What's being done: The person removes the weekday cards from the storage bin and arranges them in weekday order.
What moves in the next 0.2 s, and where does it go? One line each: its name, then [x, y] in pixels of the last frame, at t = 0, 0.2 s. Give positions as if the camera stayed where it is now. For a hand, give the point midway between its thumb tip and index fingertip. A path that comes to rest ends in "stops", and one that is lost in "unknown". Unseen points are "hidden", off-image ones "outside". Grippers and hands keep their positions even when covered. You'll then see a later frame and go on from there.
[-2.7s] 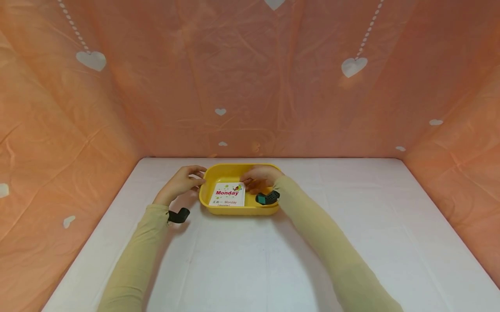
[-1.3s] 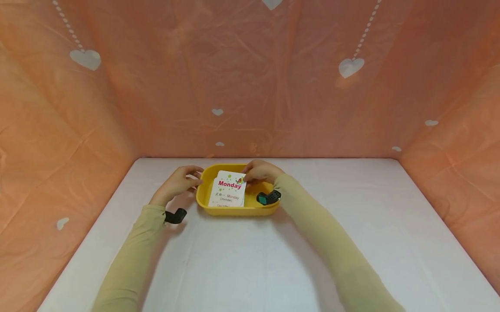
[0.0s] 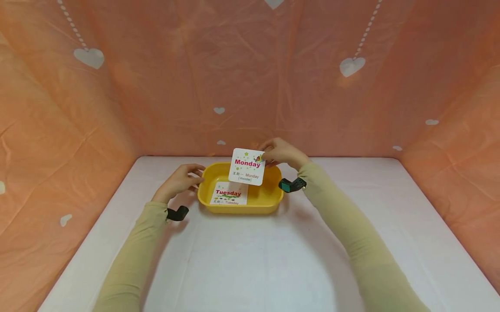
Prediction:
white Monday card: [247, 166] [257, 165]
right hand: [256, 157] [267, 155]

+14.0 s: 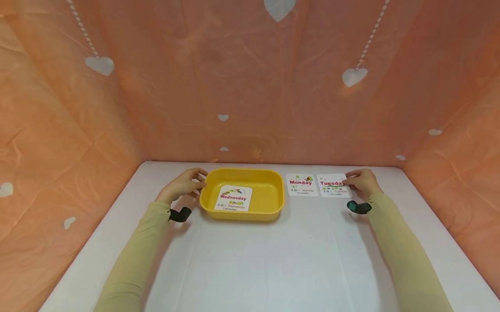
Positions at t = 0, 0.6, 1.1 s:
right hand: [341, 180] [343, 178] [327, 158]

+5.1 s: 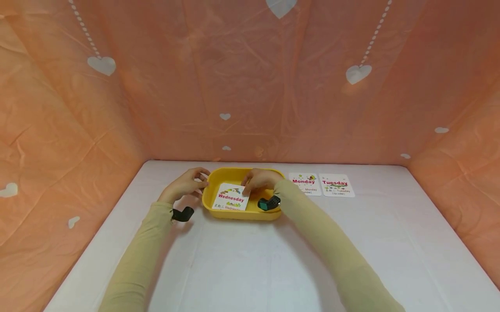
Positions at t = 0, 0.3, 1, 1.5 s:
white Wednesday card: [231, 198] [232, 196] [246, 187] [252, 184]
right hand: [240, 192] [241, 188] [254, 178] [259, 175]

